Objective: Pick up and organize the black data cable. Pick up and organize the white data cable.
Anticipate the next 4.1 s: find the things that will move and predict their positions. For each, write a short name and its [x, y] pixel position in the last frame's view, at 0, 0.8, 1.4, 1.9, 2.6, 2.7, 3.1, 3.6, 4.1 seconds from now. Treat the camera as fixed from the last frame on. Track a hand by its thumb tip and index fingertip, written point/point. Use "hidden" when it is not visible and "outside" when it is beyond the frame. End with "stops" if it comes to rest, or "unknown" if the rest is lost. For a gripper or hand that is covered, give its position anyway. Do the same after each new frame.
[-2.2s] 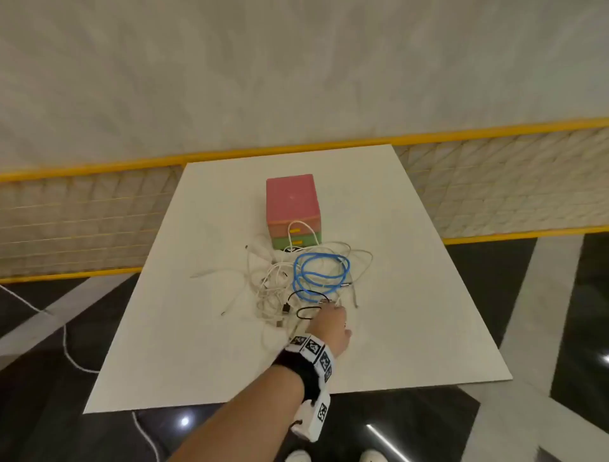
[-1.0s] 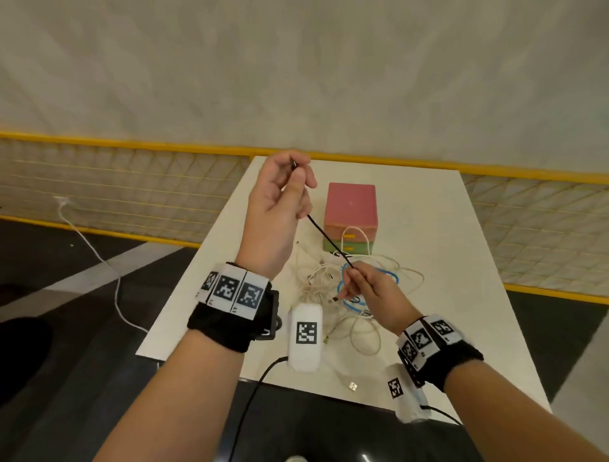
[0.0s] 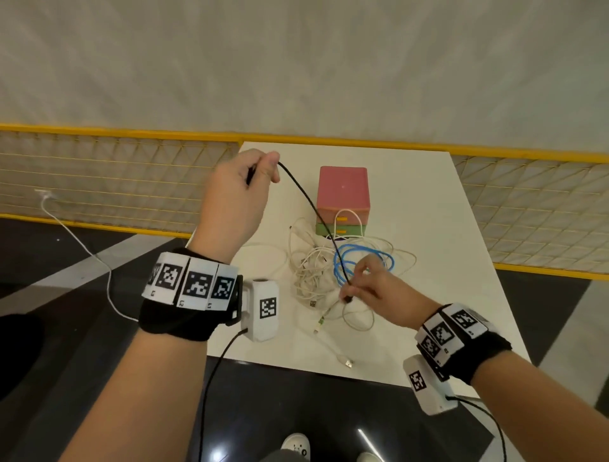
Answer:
black data cable: [314, 208] [287, 332] [262, 324] [308, 308] [310, 275] [313, 259] [300, 299] [267, 356] [291, 272]
white data cable: [314, 276] [314, 276] [314, 276] [313, 277] [318, 256] [314, 253] [331, 240] [344, 236] [328, 189]
left hand: [275, 152]/[276, 182] [299, 232]/[307, 227] [294, 243]/[298, 245] [280, 247]/[296, 256] [301, 196]/[311, 212] [283, 181]/[295, 205] [339, 237]/[341, 245] [339, 219]/[335, 183] [279, 174]/[283, 168]
right hand: [347, 291]/[341, 297] [295, 278]/[291, 301] [335, 323]/[314, 320] [327, 300]/[317, 299] [322, 265]/[319, 278] [331, 271]/[328, 288] [337, 234]/[337, 251] [357, 238]/[360, 256] [371, 224]/[372, 242]

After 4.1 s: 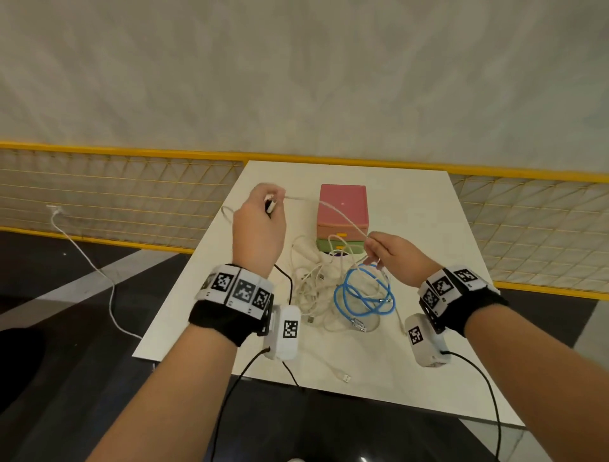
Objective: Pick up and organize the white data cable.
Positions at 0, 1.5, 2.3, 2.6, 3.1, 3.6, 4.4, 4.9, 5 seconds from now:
black data cable: [289, 284] [272, 363] [277, 292] [264, 322] [284, 323] [287, 310] [287, 324] stops
white data cable: [325, 205] [339, 221] [322, 228] [283, 340] [296, 356] [282, 309] [289, 351] [291, 407] [289, 410]
white data cable: hidden hidden hidden hidden [302, 297] [302, 297] [302, 297] [304, 295] [303, 284]
left hand: [278, 190]/[283, 185] [328, 209]/[328, 215] [305, 214]/[307, 227] [316, 264]/[311, 276] [283, 239]/[301, 246] [265, 198]/[275, 207] [278, 239]/[290, 246] [276, 253]/[275, 252] [283, 250]/[286, 247]
right hand: [368, 239]/[369, 257] [347, 243]/[343, 250] [337, 240]/[325, 243] [329, 270]/[310, 271] [311, 294]/[301, 295] [291, 328]/[289, 336] [326, 361]/[325, 349] [325, 317]/[322, 312] [327, 284]/[327, 275]

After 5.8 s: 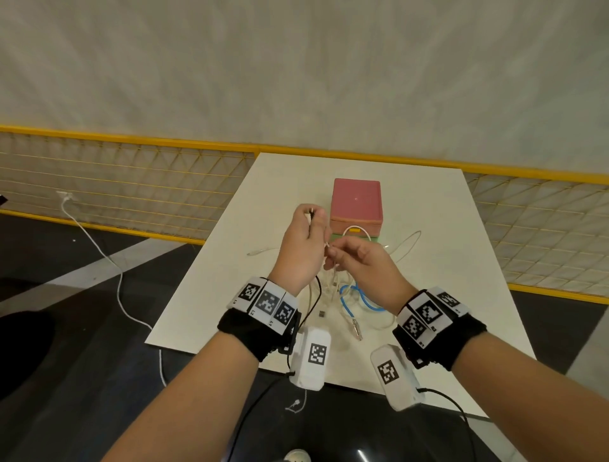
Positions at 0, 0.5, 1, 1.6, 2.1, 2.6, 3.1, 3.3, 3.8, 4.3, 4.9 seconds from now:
black data cable: [317, 295] [304, 298] [294, 278] [292, 271] [307, 274] [286, 356] [284, 360] [303, 278] [307, 286] [294, 278] [275, 311]
white data cable: [304, 400] [291, 397] [306, 362] [299, 369] [299, 368] [298, 368] [297, 382] [300, 382] [300, 371] [301, 386] [296, 346]
white data cable: [330, 251] [342, 226] [346, 208] [347, 187] [353, 200] [356, 192] [353, 200] [347, 194] [360, 201] [349, 178] [349, 212]
left hand: [318, 208]/[326, 216] [352, 225]/[346, 216] [311, 181]/[308, 156] [295, 168]/[291, 156] [327, 178]/[325, 189] [339, 187]/[334, 199] [343, 199]/[334, 208] [310, 167]/[313, 177] [356, 205]/[350, 208] [305, 163]/[315, 174] [290, 213]/[296, 226]
right hand: [330, 250]/[322, 254] [351, 227]/[340, 231] [359, 232]/[352, 247] [373, 229]/[367, 244] [360, 224]/[359, 234] [356, 202]/[353, 211] [349, 203]/[341, 210] [356, 220]/[353, 231] [357, 207]/[347, 177] [379, 188]/[365, 185] [363, 251]/[360, 242]

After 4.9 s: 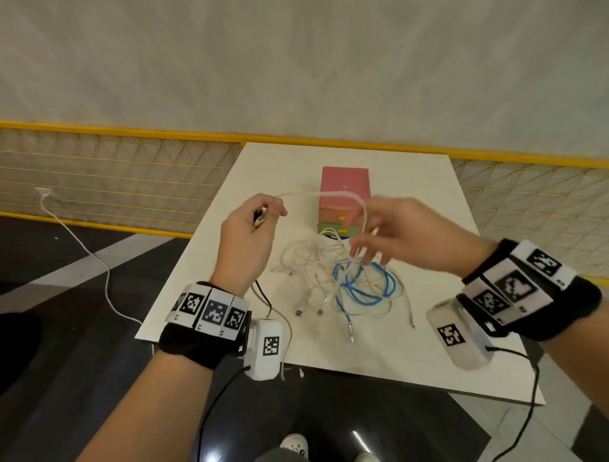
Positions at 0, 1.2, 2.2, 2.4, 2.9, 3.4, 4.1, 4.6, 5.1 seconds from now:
black data cable: [265, 300] [301, 292] [320, 332] [313, 334] [282, 336] [267, 317] [284, 286] [286, 252] [289, 278]
white data cable: [287, 333] [299, 295] [314, 395] [305, 362] [301, 381] [293, 402] [287, 383] [282, 354] [282, 364]
white data cable: [333, 194] [309, 303] [300, 386] [317, 397] [338, 380] [258, 412] [276, 366] [291, 379] [292, 389]
thick white data cable: [306, 271] [306, 271] [306, 271] [306, 271] [306, 271] [304, 287] [310, 216] [306, 208] [331, 177]
left hand: [277, 201]/[284, 214] [284, 185]/[292, 193] [314, 300]/[309, 308] [299, 312]/[295, 313] [305, 287]/[298, 292] [305, 240]/[302, 259] [313, 195]/[320, 203] [275, 141]/[284, 168] [326, 180]/[319, 208]
right hand: [352, 237]/[348, 228] [327, 325]/[321, 335] [344, 318]/[328, 324] [361, 327]/[332, 328] [324, 307]/[307, 306] [314, 312]/[306, 313] [318, 206]/[317, 197] [340, 236]/[343, 250] [340, 189]/[335, 203]

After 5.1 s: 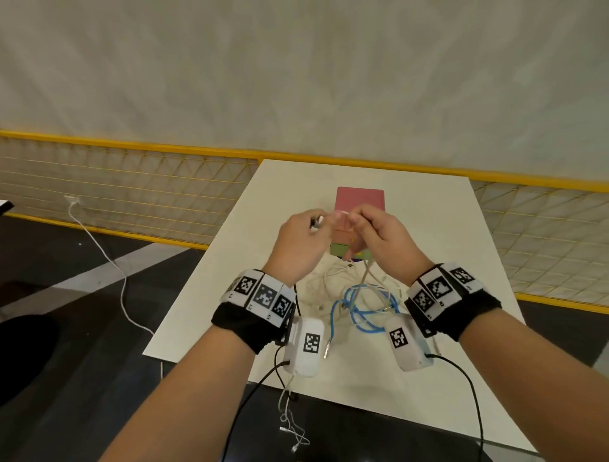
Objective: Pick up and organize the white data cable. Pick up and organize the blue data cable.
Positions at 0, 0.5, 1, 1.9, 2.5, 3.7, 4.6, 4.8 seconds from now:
black data cable: [298, 307] [270, 373] [277, 366] [249, 377] [277, 321] [274, 332] [286, 335] [271, 331]
white data cable: [286, 400] [275, 395] [282, 394] [274, 392] [285, 434] [270, 329] [275, 338] [287, 427]
white data cable: [295, 429] [292, 411] [290, 422] [293, 406] [288, 449] [293, 457] [284, 442] [294, 439]
thick white data cable: [343, 214] [333, 237] [323, 208] [340, 215] [350, 459] [248, 382] [257, 331] [254, 328]
blue data cable: [367, 308] [367, 308] [367, 308] [367, 308] [367, 308] [367, 308] [365, 296] [370, 290]
left hand: [339, 207]/[332, 235] [305, 189]/[291, 160] [286, 170]/[283, 178] [326, 204]/[314, 169] [330, 225]/[329, 213] [303, 216]/[291, 242] [305, 240]/[297, 258] [287, 242]/[283, 225]
right hand: [353, 216]/[348, 230] [364, 238]/[361, 254] [362, 236]/[362, 253] [359, 224]/[355, 240] [327, 342]/[337, 356] [293, 378]/[274, 373] [328, 315]/[322, 310] [318, 285]/[320, 284]

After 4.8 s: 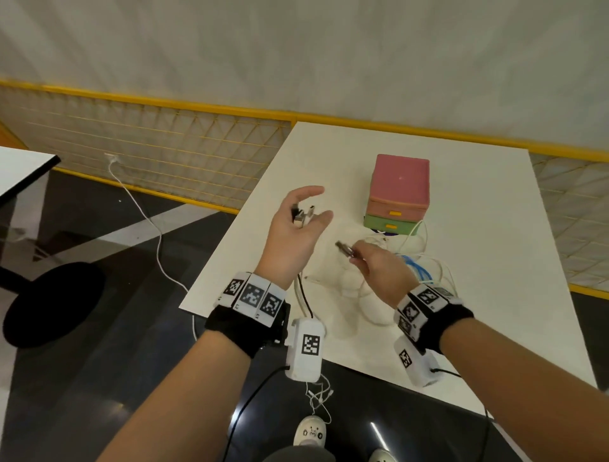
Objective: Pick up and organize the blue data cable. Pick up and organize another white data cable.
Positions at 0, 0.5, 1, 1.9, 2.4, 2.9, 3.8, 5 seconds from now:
black data cable: [305, 299] [364, 294] [363, 260] [353, 282] [323, 258] [326, 290] [339, 317] [382, 310]
white data cable: [319, 392] [330, 390] [347, 384] [336, 391] [334, 388] [340, 396] [329, 320] [343, 388]
white data cable: [325, 405] [337, 406] [357, 393] [348, 405] [349, 399] [345, 406] [340, 425] [343, 399]
thick white data cable: [299, 297] [325, 280] [356, 259] [341, 318] [332, 352] [315, 290] [325, 312] hidden
blue data cable: [411, 267] [397, 288] [391, 240] [426, 280] [446, 173] [453, 219] [345, 318] [376, 306]
white data cable: hidden hidden [417, 334] [417, 334] [417, 334] [417, 334] [417, 334] [414, 272]
left hand: [327, 210]/[324, 191] [392, 191]/[392, 214] [347, 134]/[356, 165] [435, 198]/[433, 159] [347, 130]/[336, 159] [363, 183]/[348, 202] [392, 215]/[376, 241] [423, 204]/[423, 224]
right hand: [352, 257]/[355, 256] [388, 242]/[380, 253] [401, 257]/[393, 273] [438, 213]/[433, 228] [450, 232]/[437, 235] [408, 303]/[411, 288] [423, 307]/[417, 312] [401, 252]/[394, 262]

